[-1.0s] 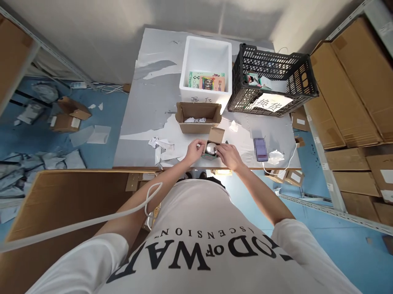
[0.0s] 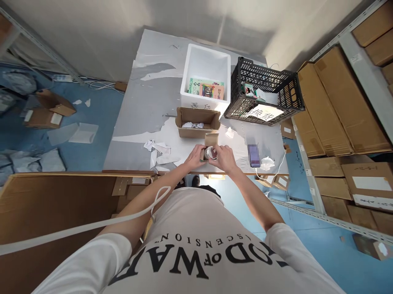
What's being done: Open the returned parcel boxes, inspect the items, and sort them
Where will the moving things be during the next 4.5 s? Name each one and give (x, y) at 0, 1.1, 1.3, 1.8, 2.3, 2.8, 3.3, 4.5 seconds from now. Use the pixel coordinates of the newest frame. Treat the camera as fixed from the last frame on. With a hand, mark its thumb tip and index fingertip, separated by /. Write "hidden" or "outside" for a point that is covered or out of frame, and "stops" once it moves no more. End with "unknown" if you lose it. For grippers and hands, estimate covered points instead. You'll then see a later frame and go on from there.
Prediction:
green and white product box: (208, 153) (217, 153) (217, 153) (217, 153) (217, 153) (217, 153) (217, 153) (205, 149)
white insulated bottle: (211, 153) (212, 135) (215, 136) (223, 138) (212, 138) (219, 139) (211, 138) (214, 146)
left hand: (207, 162)/(206, 149) (200, 158)/(206, 152) (194, 153)/(212, 158) (209, 170)/(203, 153) (193, 155)/(204, 154) (202, 162)/(199, 150) (194, 152)/(207, 154) (209, 162)/(204, 143)
right hand: (211, 158)/(213, 153) (236, 115)/(226, 111) (243, 116)/(231, 111) (240, 117)/(235, 110) (241, 125)/(230, 113) (235, 118)/(231, 112) (245, 121)/(232, 111) (212, 152)/(219, 145)

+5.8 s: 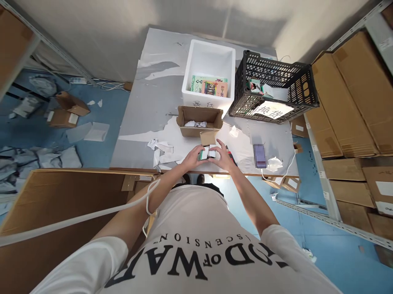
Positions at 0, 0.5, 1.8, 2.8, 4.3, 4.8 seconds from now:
green and white product box: (208, 151) (205, 152) (266, 108) (272, 91) (266, 89) (266, 89)
opened brown parcel box: (200, 121) (200, 121) (200, 121) (200, 121) (202, 148) (202, 146)
left hand: (210, 162)/(205, 153) (208, 163)/(201, 148) (197, 162)/(188, 151) (191, 179)/(187, 174) (187, 153)/(186, 146) (185, 166)/(184, 156)
right hand: (208, 159)/(210, 152) (209, 155)/(204, 150) (275, 114)/(284, 100) (272, 98)/(279, 94) (218, 153)/(218, 150) (217, 169)/(219, 162)

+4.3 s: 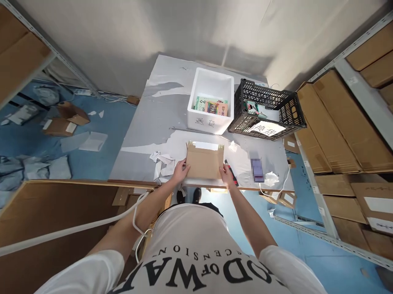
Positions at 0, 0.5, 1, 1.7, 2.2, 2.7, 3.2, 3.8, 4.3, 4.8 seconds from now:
red and black utility knife: (232, 173) (232, 173) (232, 173) (232, 173) (231, 165) (203, 163) (201, 164) (201, 165) (234, 166) (246, 162)
left hand: (190, 165)/(189, 159) (187, 179)/(185, 168) unknown
right hand: (220, 166)/(219, 163) (218, 182)/(220, 175) (223, 168)/(224, 169) (219, 167)/(220, 171) (233, 173)/(235, 167) (209, 167)/(197, 162) (209, 167)/(195, 163) (209, 168)/(197, 163) (244, 170)/(228, 166) (246, 168)/(247, 160)

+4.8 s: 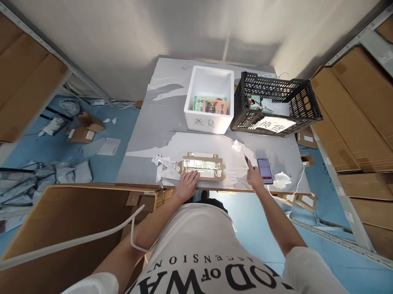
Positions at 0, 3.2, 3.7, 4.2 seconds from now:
opened brown parcel box: (202, 167) (249, 198) (252, 235) hidden
bunch of torn white label scraps: (165, 167) (213, 187) hidden hidden
left hand: (195, 184)/(200, 174) (225, 181)/(225, 178) unknown
right hand: (250, 169)/(250, 160) (276, 219)/(271, 207) (274, 251)/(269, 249) (248, 206)/(251, 202)

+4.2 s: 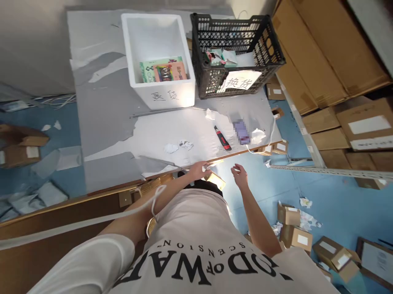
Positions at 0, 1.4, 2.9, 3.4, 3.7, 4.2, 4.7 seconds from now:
crumpled white paper: (171, 148) (181, 147) hidden hidden hidden hidden hidden
crumpled printed label: (186, 145) (206, 129) hidden hidden hidden hidden hidden
left hand: (208, 168)/(207, 165) (179, 150)/(177, 148) (215, 171)/(214, 167) (188, 162)/(185, 161) (180, 163)/(177, 164) (134, 187)/(127, 183) (95, 274)/(85, 277)
right hand: (231, 169)/(234, 164) (205, 130)/(203, 128) (238, 169)/(240, 163) (235, 140)/(241, 135) (227, 136)/(233, 128) (181, 133)/(182, 123) (117, 196)/(113, 177)

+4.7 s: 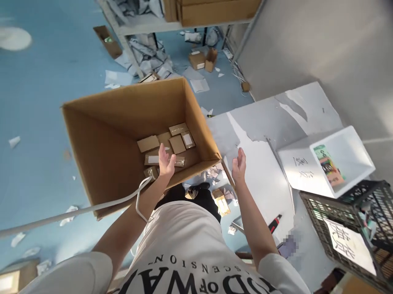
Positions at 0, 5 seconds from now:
sealed taped brown parcel box: (165, 161) (151, 141)
left hand: (174, 155)/(163, 143) (133, 157)/(124, 141)
right hand: (234, 159)/(241, 148) (179, 136)/(178, 127)

